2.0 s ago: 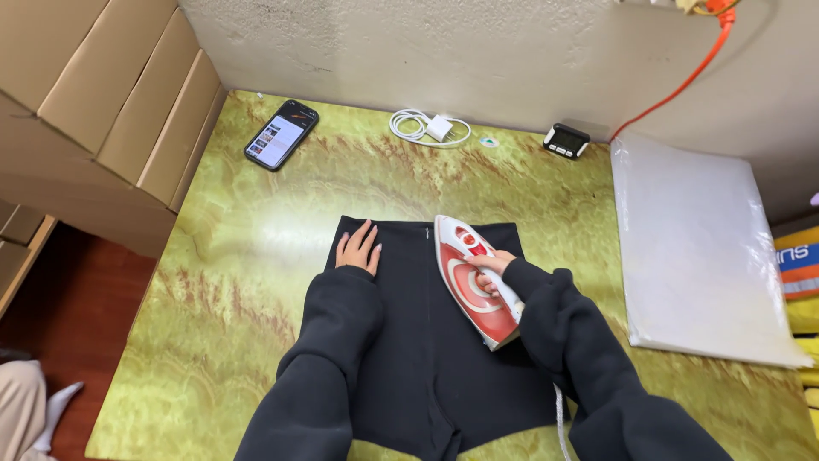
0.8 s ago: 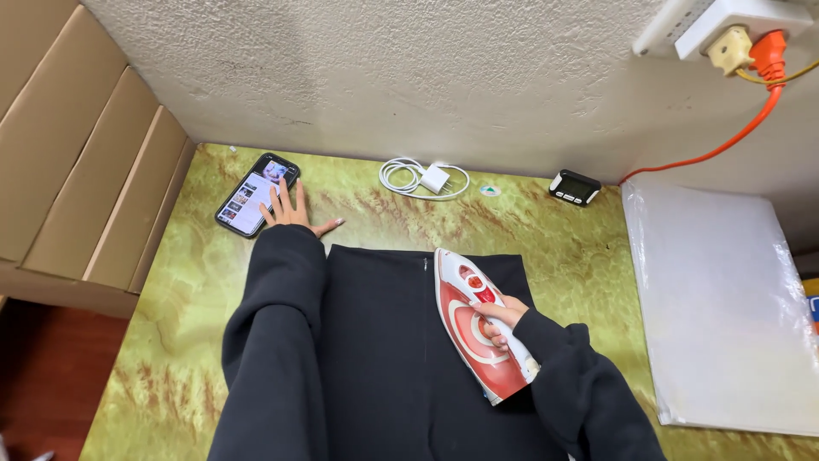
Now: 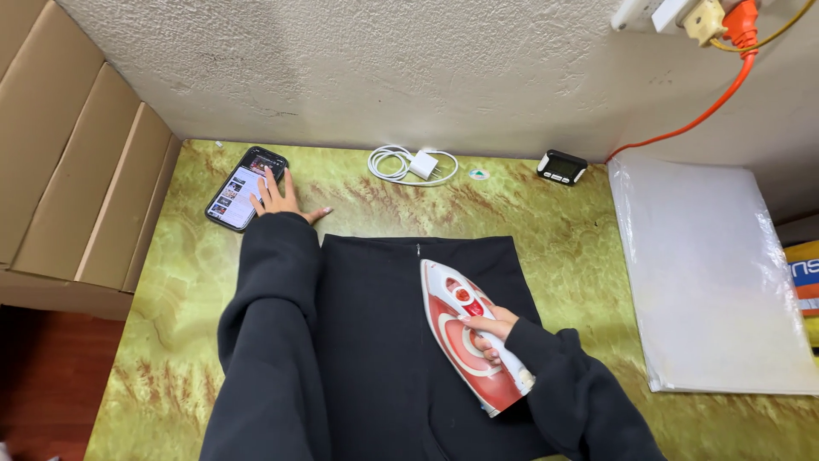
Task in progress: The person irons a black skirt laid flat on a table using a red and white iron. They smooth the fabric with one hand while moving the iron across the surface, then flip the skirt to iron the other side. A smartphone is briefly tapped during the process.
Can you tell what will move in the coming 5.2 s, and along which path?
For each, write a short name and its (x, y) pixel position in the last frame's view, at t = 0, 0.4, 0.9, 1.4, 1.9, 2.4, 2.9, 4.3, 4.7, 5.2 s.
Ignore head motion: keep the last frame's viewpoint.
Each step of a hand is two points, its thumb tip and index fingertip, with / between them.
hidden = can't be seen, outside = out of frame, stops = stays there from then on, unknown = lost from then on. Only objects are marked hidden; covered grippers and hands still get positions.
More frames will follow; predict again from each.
red and white iron: (472, 337) (522, 334) (522, 338) (516, 344) (496, 350) (481, 361) (484, 352) (487, 396) (495, 394) (508, 377)
left hand: (329, 209)/(287, 172) (330, 210)/(285, 171) (328, 210)/(280, 177) (282, 232)/(238, 220) (281, 222)/(250, 207) (269, 234)/(238, 222) (272, 234)/(242, 220) (322, 318)/(304, 287) (317, 322)/(299, 292) (280, 244)/(242, 211)
right hand: (461, 322)/(465, 326) (512, 314)/(516, 321) (518, 317)/(520, 325) (513, 324)/(516, 334) (489, 334)/(494, 337) (473, 345)/(474, 349) (475, 339)/(477, 342) (478, 378)/(481, 382) (488, 372)/(490, 379) (500, 358)/(500, 363)

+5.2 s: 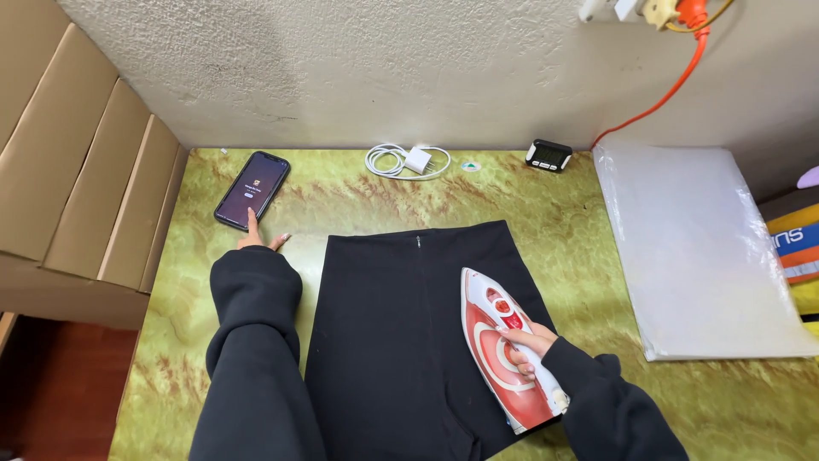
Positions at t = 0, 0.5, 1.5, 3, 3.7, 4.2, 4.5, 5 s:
red and white iron: (509, 348) (510, 351) (502, 364) (530, 394) (484, 416) (538, 413) (549, 419) (500, 410)
left hand: (289, 237)/(252, 208) (296, 235)/(260, 206) (371, 288)/(350, 267) (463, 375)/(455, 347) (447, 396)/(437, 364) (455, 398)/(448, 367) (457, 399)/(450, 370) (448, 397)/(446, 369)
right hand: (500, 331)/(502, 337) (502, 333)/(508, 338) (496, 343)/(498, 352) (526, 369)/(523, 378) (479, 400)/(493, 407) (536, 389)/(544, 397) (555, 389)/(544, 393) (495, 386)/(489, 395)

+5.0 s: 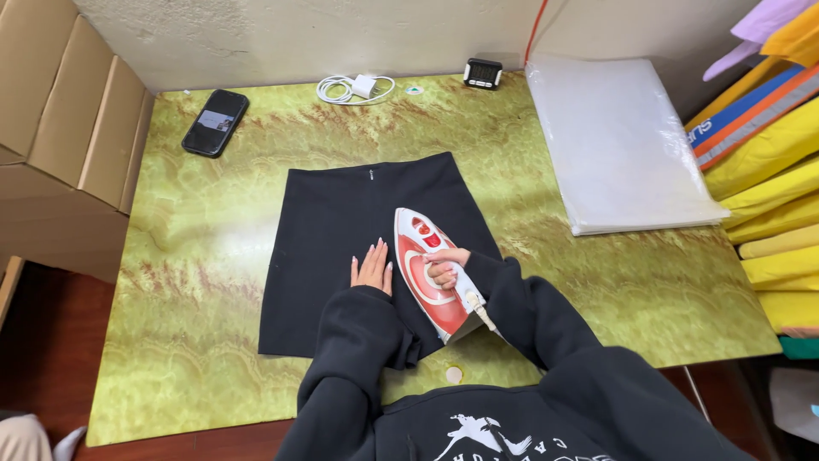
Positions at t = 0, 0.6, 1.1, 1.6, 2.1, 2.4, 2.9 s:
red and white iron: (434, 273) (449, 238) (430, 242) (441, 224) (451, 267) (446, 285) (528, 276)
left hand: (389, 266)/(387, 244) (388, 266)/(382, 246) (389, 266)/(383, 247) (388, 268)/(383, 248) (389, 256)/(387, 235) (401, 257)/(395, 235) (405, 261)/(400, 240)
right hand: (430, 256)/(423, 261) (450, 209)/(439, 213) (413, 221)/(413, 232) (435, 196)/(431, 204) (436, 256)/(441, 263) (430, 270)/(431, 277) (519, 252)/(516, 260)

